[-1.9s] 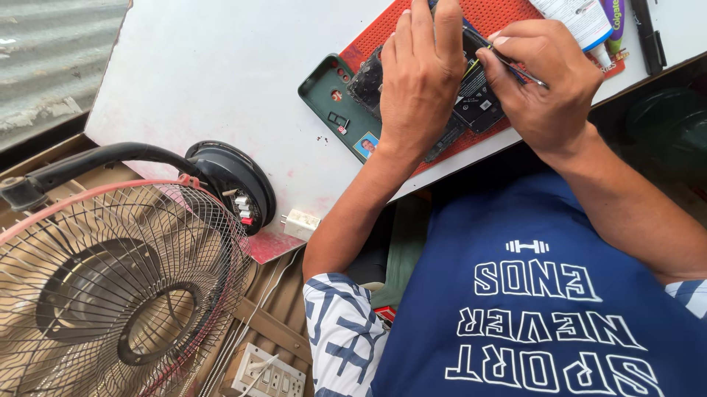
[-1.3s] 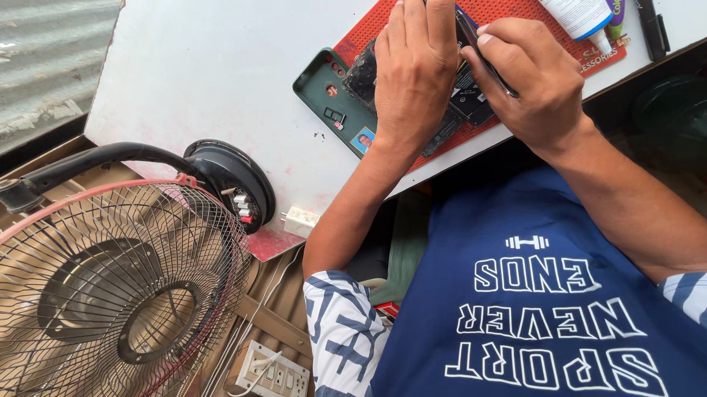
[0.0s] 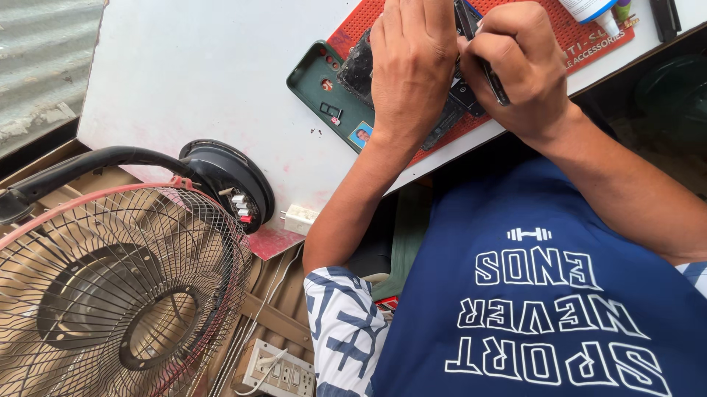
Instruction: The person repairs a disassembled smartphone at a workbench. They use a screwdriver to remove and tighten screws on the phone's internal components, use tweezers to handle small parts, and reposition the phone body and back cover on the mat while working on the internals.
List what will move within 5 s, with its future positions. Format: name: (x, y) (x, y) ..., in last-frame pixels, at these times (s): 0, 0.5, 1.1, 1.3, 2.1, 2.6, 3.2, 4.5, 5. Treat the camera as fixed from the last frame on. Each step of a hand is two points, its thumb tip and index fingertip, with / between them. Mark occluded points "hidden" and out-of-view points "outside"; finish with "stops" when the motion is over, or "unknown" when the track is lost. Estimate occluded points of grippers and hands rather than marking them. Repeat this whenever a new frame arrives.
black metal tweezers: (482, 57) (478, 61) (498, 61) (493, 61) (522, 51) (507, 52) (502, 46) (548, 53) (608, 5)
opened blue smartphone body: (461, 66) (461, 66) (464, 67) (463, 67) (467, 58) (466, 58) (465, 63) (465, 48) (460, 24)
right hand: (467, 41)/(476, 48) (461, 52)/(471, 58) (468, 45)/(484, 56) (468, 49)/(483, 58) (492, 42)/(513, 42) (484, 45)/(498, 42) (477, 41)/(492, 43) (511, 54)/(530, 50) outside

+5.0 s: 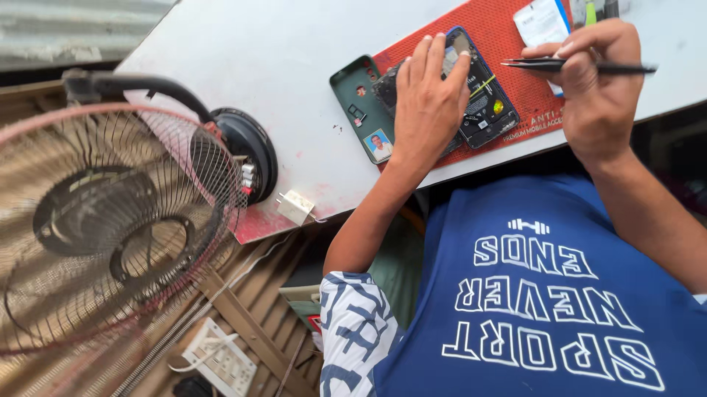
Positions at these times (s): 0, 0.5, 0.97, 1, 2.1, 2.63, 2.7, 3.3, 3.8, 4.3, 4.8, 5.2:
black metal tweezers: (580, 66) (501, 69) (498, 80) (494, 81) (476, 16) stops
black precision screwdriver: (611, 9) (611, 9) (611, 9) (611, 9) (611, 9) (537, 11) (521, 18) (497, 31) (492, 46) (497, 48) (493, 51) (483, 60)
opened blue smartphone body: (473, 88) (487, 92) (489, 102) (489, 101) (484, 94) (488, 88) (488, 87) (494, 87) stops
left hand: (464, 82)/(463, 49) (476, 90)/(476, 57) (490, 103)/(486, 76) (491, 104)/(486, 79) (544, 82)/(502, 61) (527, 77)/(505, 62) (524, 79)/(506, 62) (528, 84)/(512, 58) (529, 80)/(509, 60) (529, 78)/(508, 55) (534, 81)/(505, 53) (536, 82)/(505, 58)
right hand: (566, 63)/(567, 57) (507, 72)/(479, 49) (517, 73)/(486, 50) (517, 73)/(486, 49) (642, 23)/outside (520, 30)/outside (507, 33)/outside (489, 38)/(516, 13) (488, 61)/(507, 40) (490, 58)/(520, 35) (489, 55)/(517, 39) (476, 68)/(498, 48)

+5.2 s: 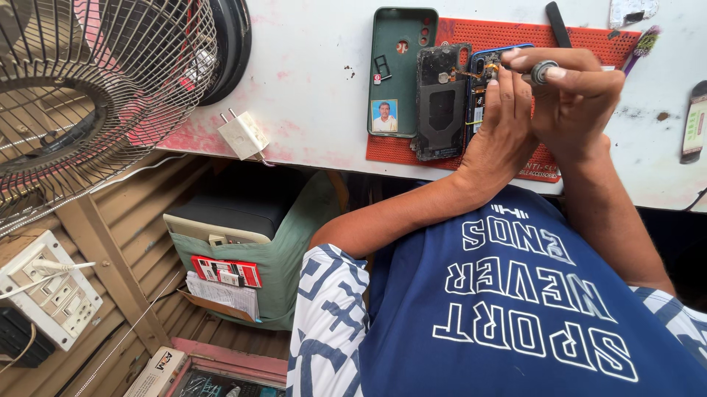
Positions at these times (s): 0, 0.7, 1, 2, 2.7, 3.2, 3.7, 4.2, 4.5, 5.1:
black precision screwdriver: (536, 73) (528, 77) (532, 58) (505, 63) (529, 60) (523, 82) (510, 85) (514, 81) (512, 82) (515, 69)
opened blue smartphone body: (499, 99) (501, 99) (500, 98) (500, 98) (503, 96) (502, 93) (502, 93) (503, 91) (503, 90) (506, 84)
left hand: (528, 115)/(520, 79) (529, 115)/(516, 80) (530, 110)/(526, 74) (531, 115)/(529, 82) (538, 112)/(534, 74) (532, 118)/(523, 73) (532, 119)/(522, 78) (530, 119)/(516, 80) (533, 117)/(517, 74) (538, 117)/(518, 71)
right hand: (522, 76)/(564, 71) (520, 76)/(559, 73) (522, 62)/(575, 60) (496, 78)/(536, 65) (516, 74)/(575, 66) (522, 83)/(565, 87) (511, 88)/(550, 88) (505, 89)/(553, 84) (506, 83)/(552, 83) (511, 77)/(557, 75)

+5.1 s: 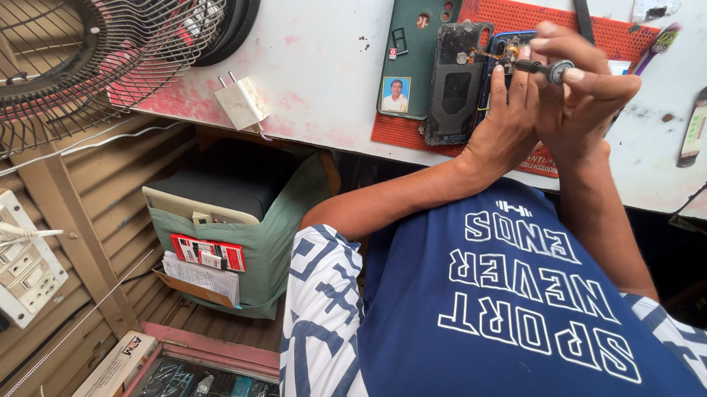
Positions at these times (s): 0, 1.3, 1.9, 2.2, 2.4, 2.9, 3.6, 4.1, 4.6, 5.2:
black metal tweezers: (583, 22) (583, 22) (583, 22) (583, 22) (583, 22) (583, 22) (583, 22) (615, 49) (564, 110) (564, 109)
black precision screwdriver: (538, 68) (527, 62) (522, 66) (523, 69) (538, 58) (619, 75) (568, 70) stops
opened blue smartphone body: (516, 86) (518, 82) (519, 82) (519, 83) (519, 81) (505, 76) (499, 89) (494, 91) (491, 94) (490, 96)
left hand: (543, 121)/(530, 74) (555, 123)/(542, 65) (548, 123)/(531, 76) (548, 120)/(542, 65) (551, 127)/(549, 68) (528, 126)/(526, 85) (505, 103)/(510, 67) (501, 104)/(513, 75) (500, 108)/(509, 78) (502, 113)/(508, 81)
right hand: (532, 76)/(581, 77) (528, 75)/(574, 71) (520, 76)/(560, 69) (520, 72)/(556, 72) (552, 60)/(594, 57) (578, 71)/(580, 65) (542, 109)/(545, 94) (571, 80)/(590, 50) (530, 101)/(545, 95) (528, 100)/(543, 96)

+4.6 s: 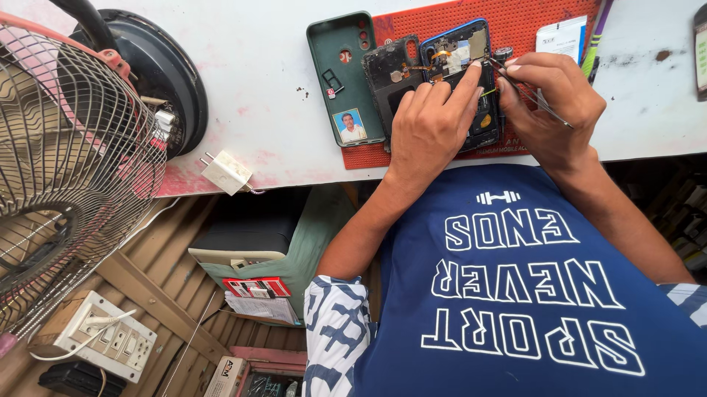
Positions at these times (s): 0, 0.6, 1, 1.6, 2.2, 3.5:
black metal tweezers: (530, 94) (529, 94) (527, 95) (522, 97) (508, 104) (544, 108)
opened blue smartphone body: (463, 83) (463, 85) (462, 85) (457, 87) (447, 91) (429, 82)
left hand: (478, 92)/(477, 61) (481, 97)/(477, 65) (481, 97)/(478, 65) (460, 94)/(477, 61) (439, 96)/(459, 59) (417, 83)/(439, 50)
right hand: (506, 79)/(517, 72) (503, 79)/(514, 74) (500, 80)/(509, 77) (495, 84)/(506, 77) (479, 88)/(489, 82) (499, 94)/(516, 86)

